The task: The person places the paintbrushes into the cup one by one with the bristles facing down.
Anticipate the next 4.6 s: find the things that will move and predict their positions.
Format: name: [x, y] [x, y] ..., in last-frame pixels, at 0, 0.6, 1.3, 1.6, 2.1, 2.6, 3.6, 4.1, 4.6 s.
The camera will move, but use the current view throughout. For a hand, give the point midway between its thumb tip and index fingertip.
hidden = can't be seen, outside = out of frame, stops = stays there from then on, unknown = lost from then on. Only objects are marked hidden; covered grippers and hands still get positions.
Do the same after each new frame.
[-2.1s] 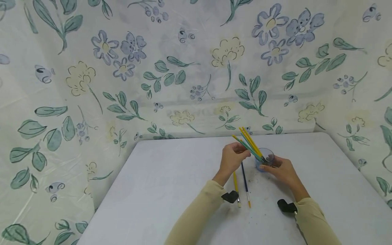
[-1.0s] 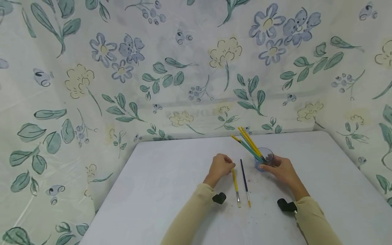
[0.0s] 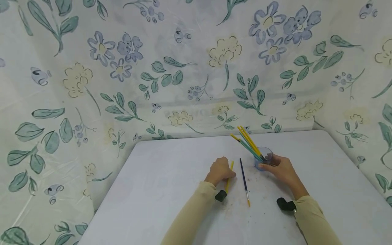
yellow paintbrush: [228, 184] [224, 186] [229, 179] [232, 173] [236, 163] [240, 157] [242, 151] [248, 154] [251, 157]
left hand: [220, 173] [217, 175] [216, 165] [217, 161] [219, 155] [223, 150] [226, 146] [232, 151] [235, 154]

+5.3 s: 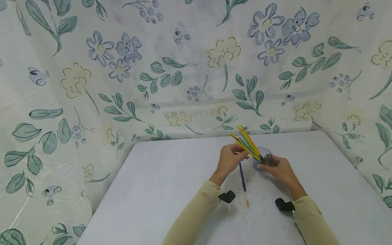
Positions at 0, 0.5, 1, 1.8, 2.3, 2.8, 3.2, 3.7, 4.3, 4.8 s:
dark blue paintbrush: [243, 182] [243, 182] [243, 182] [240, 185] [232, 186] [235, 188] [241, 184] [244, 175] [247, 165] [246, 157]
left hand: [237, 151] [237, 154] [230, 163] [229, 174] [228, 175] [228, 175] [229, 170] [229, 162] [228, 155] [227, 150]

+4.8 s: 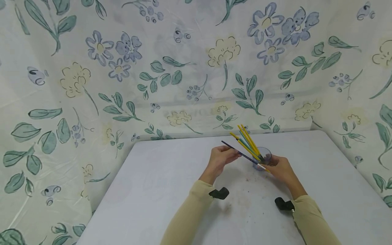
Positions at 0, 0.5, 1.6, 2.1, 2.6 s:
left hand: [226, 150] [225, 147] [226, 144] [233, 147] [237, 149]

